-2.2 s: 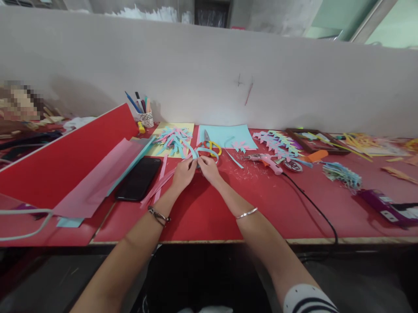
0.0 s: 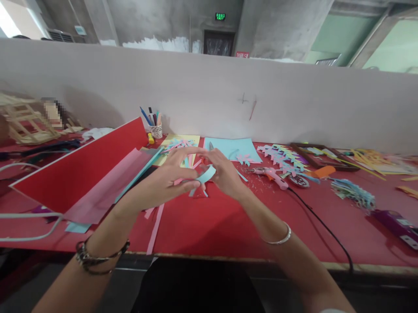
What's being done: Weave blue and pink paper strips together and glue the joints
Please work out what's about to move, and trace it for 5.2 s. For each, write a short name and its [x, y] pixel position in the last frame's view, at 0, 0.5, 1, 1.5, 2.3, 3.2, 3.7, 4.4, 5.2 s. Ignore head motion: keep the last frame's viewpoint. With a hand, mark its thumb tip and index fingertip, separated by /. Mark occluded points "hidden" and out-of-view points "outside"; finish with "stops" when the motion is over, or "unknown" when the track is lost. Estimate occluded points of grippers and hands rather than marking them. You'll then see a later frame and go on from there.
light blue paper strip: [206, 176] [219, 183] [215, 208] [211, 215] [211, 210] [213, 203] [214, 198] [216, 197] [219, 203]
left hand: [199, 181]/[192, 193] [214, 197]/[203, 214] [211, 223]/[208, 228] [209, 216]/[206, 221] [203, 210]/[204, 216] [193, 202]/[195, 207] [187, 198]/[186, 208] [184, 200]/[183, 204] [177, 220]/[181, 224]
right hand: [203, 168]/[198, 161] [227, 160]/[225, 163] [216, 224]/[206, 199] [209, 221]/[210, 224] [215, 214]/[219, 221] [232, 207]/[236, 214] [241, 196]/[243, 205] [242, 195]/[246, 204] [211, 164]/[208, 165]

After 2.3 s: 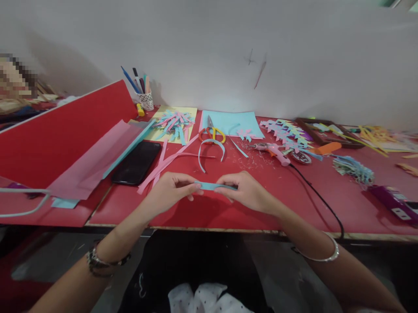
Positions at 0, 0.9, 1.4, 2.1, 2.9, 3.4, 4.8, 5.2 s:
light blue paper strip: [208, 186] [211, 179] [212, 173] [215, 173] [217, 178] stops
light blue paper strip: [208, 141] [208, 141] [208, 141] [208, 141] [205, 133] [195, 166] [226, 180] [224, 183]
left hand: [200, 186]/[201, 192] [189, 178]/[191, 183] [182, 173]/[182, 184] [179, 176]/[179, 180] [171, 196]/[176, 200] [203, 147]/[204, 141] [210, 178]/[214, 178] [216, 186]/[206, 198]
right hand: [213, 189]/[217, 196] [232, 183]/[236, 189] [243, 171]/[244, 181] [242, 170]/[246, 180] [209, 138]/[206, 140] [205, 143]/[190, 144] [234, 175]/[239, 181] [227, 185]/[232, 184]

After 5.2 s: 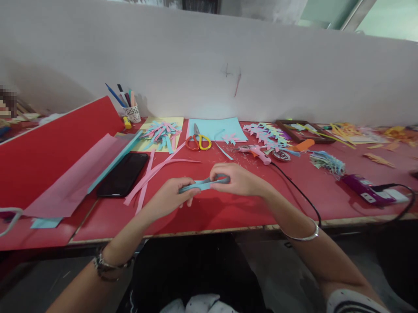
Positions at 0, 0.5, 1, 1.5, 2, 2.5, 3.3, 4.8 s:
light blue paper strip: [203, 184] [197, 184] [198, 182] [199, 183] [200, 182] [199, 170] [199, 167] [195, 188]
left hand: [200, 189]/[191, 201] [189, 187]/[186, 195] [189, 182]/[187, 190] [194, 185]/[194, 193] [187, 181]/[187, 190] [174, 177]/[175, 184] [171, 176]/[171, 182] [188, 188]/[187, 199]
right hand: [210, 186]/[215, 185] [206, 184]/[205, 188] [205, 184]/[206, 187] [201, 186]/[200, 190] [211, 184]/[211, 188] [223, 165]/[223, 169] [225, 161]/[228, 169] [202, 190]/[204, 198]

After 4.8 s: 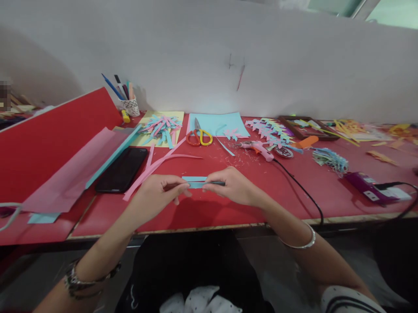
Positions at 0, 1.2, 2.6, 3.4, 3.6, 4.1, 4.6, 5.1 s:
light blue paper strip: [197, 185] [200, 179] [186, 190] [189, 193] [189, 193] [189, 193] [178, 207] [203, 169]
light blue paper strip: [225, 147] [225, 147] [219, 141] [190, 148] [187, 152] [185, 156] [166, 167] [172, 194]
left hand: [189, 185]/[188, 196] [171, 182]/[169, 194] [163, 189]/[163, 176] [179, 177]/[177, 150] [186, 166]/[185, 146] [180, 134]/[189, 131] [156, 125]/[168, 133] [195, 168]/[200, 179]
right hand: [203, 187]/[205, 195] [226, 177]/[237, 183] [220, 153]/[217, 153] [205, 151]/[196, 154] [204, 153]/[202, 153] [191, 165]/[193, 161] [189, 213]/[180, 192] [207, 166]/[204, 159]

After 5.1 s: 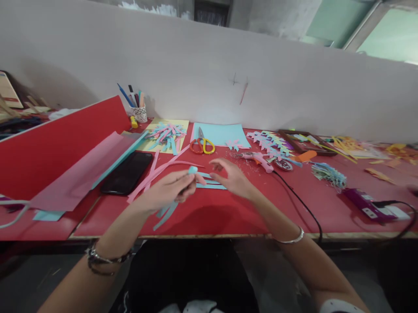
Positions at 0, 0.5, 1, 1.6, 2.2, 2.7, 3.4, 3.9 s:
light blue paper strip: [206, 176] [196, 175] stops
light blue paper strip: [176, 198] [200, 186] [195, 193] [196, 186] stops
left hand: [199, 174]/[203, 186] [194, 193]/[191, 205] [192, 196]/[188, 203] [191, 194]/[180, 209] [190, 191]/[187, 206] [188, 184]/[194, 193] [195, 189]/[193, 193] [191, 184]/[192, 190]
right hand: [209, 173]/[207, 167] [208, 175]/[209, 180] [198, 198]/[198, 200] [204, 184]/[205, 193] [205, 186]/[204, 189] [203, 189]/[208, 195] [197, 192]/[194, 196] [198, 191]/[189, 187]

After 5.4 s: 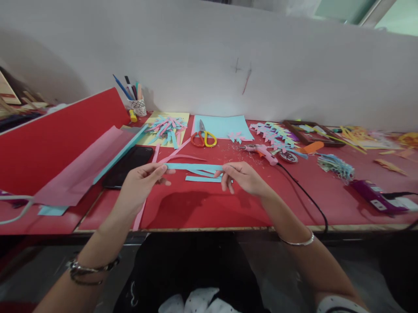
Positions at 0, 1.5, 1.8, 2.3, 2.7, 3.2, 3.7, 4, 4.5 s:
light blue paper strip: [194, 167] [205, 174] stops
pink paper strip: [166, 160] [165, 157] [185, 163] [190, 155] [209, 149] [210, 145] [209, 143] [208, 145] [215, 153]
left hand: [168, 165]/[170, 169] [147, 171]/[148, 173] [175, 169]/[176, 176] [193, 161]/[194, 170] [187, 146]/[193, 149] [199, 157]/[207, 162] [198, 160]/[203, 164] [187, 150]/[196, 150] [200, 167]/[204, 167]
right hand: [222, 165]/[217, 182] [226, 175]/[236, 185] [203, 186]/[200, 174] [201, 159]/[206, 163] [214, 149]/[211, 145] [212, 150]/[216, 151] [211, 154]/[213, 142] [212, 150]/[210, 145] [215, 151]/[214, 148]

